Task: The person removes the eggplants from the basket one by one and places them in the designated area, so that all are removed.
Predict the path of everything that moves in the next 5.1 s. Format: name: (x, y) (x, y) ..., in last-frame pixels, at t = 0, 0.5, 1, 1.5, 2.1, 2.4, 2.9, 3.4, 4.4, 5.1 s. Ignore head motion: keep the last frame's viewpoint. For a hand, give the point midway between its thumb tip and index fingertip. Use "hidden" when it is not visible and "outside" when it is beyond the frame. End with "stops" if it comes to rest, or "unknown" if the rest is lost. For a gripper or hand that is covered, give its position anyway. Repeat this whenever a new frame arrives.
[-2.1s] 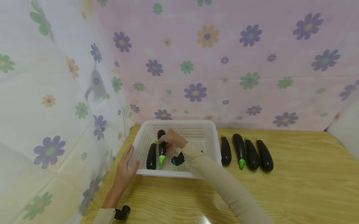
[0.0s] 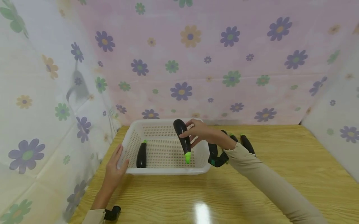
dark purple eggplant with green stem: (183, 139) (193, 138) (204, 137) (212, 137) (218, 137) (222, 138) (230, 139) (236, 141) (248, 143) (255, 144)
right hand: (186, 131) (196, 130) (207, 128) (216, 129) (222, 128) (226, 128) (234, 130) (241, 132) (254, 134) (261, 137)

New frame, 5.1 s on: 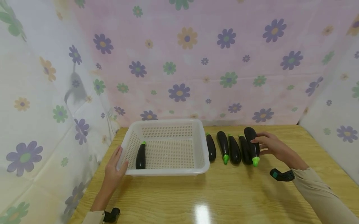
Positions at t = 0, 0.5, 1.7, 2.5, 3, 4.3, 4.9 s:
right hand: (258, 137) (261, 137) (262, 140) (262, 140) (262, 139) (235, 131) (215, 131)

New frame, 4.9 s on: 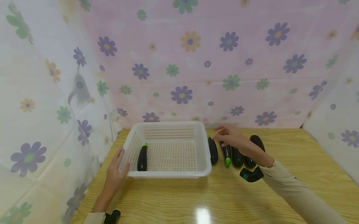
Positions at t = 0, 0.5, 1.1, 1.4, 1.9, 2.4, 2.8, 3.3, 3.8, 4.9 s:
dark purple eggplant with green stem: (142, 158) (142, 158) (142, 158) (142, 158) (142, 158) (142, 158) (142, 158) (142, 158) (142, 158) (146, 150)
right hand: (217, 134) (201, 136) (185, 139) (181, 141) (172, 143) (164, 144) (157, 146) (152, 149) (146, 154) (146, 148)

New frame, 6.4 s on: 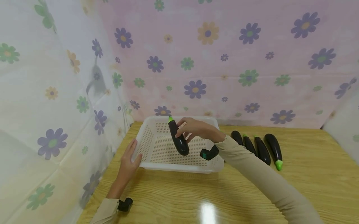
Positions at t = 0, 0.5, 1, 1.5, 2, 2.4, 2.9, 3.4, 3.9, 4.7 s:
dark purple eggplant with green stem: (178, 138) (190, 134) (202, 131) (213, 131) (223, 130) (230, 131) (242, 134) (256, 137) (266, 140) (284, 145)
right hand: (179, 132) (192, 128) (204, 125) (216, 123) (226, 123) (234, 124) (246, 125) (261, 128) (273, 131) (291, 136)

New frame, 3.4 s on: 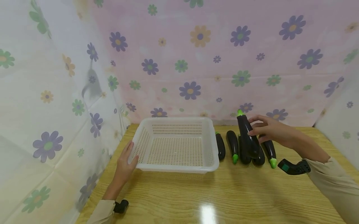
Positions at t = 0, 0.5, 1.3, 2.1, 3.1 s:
dark purple eggplant with green stem: (248, 136) (258, 138) (276, 143) (284, 148) (286, 151)
right hand: (253, 127) (264, 129) (282, 134) (290, 140) (288, 146)

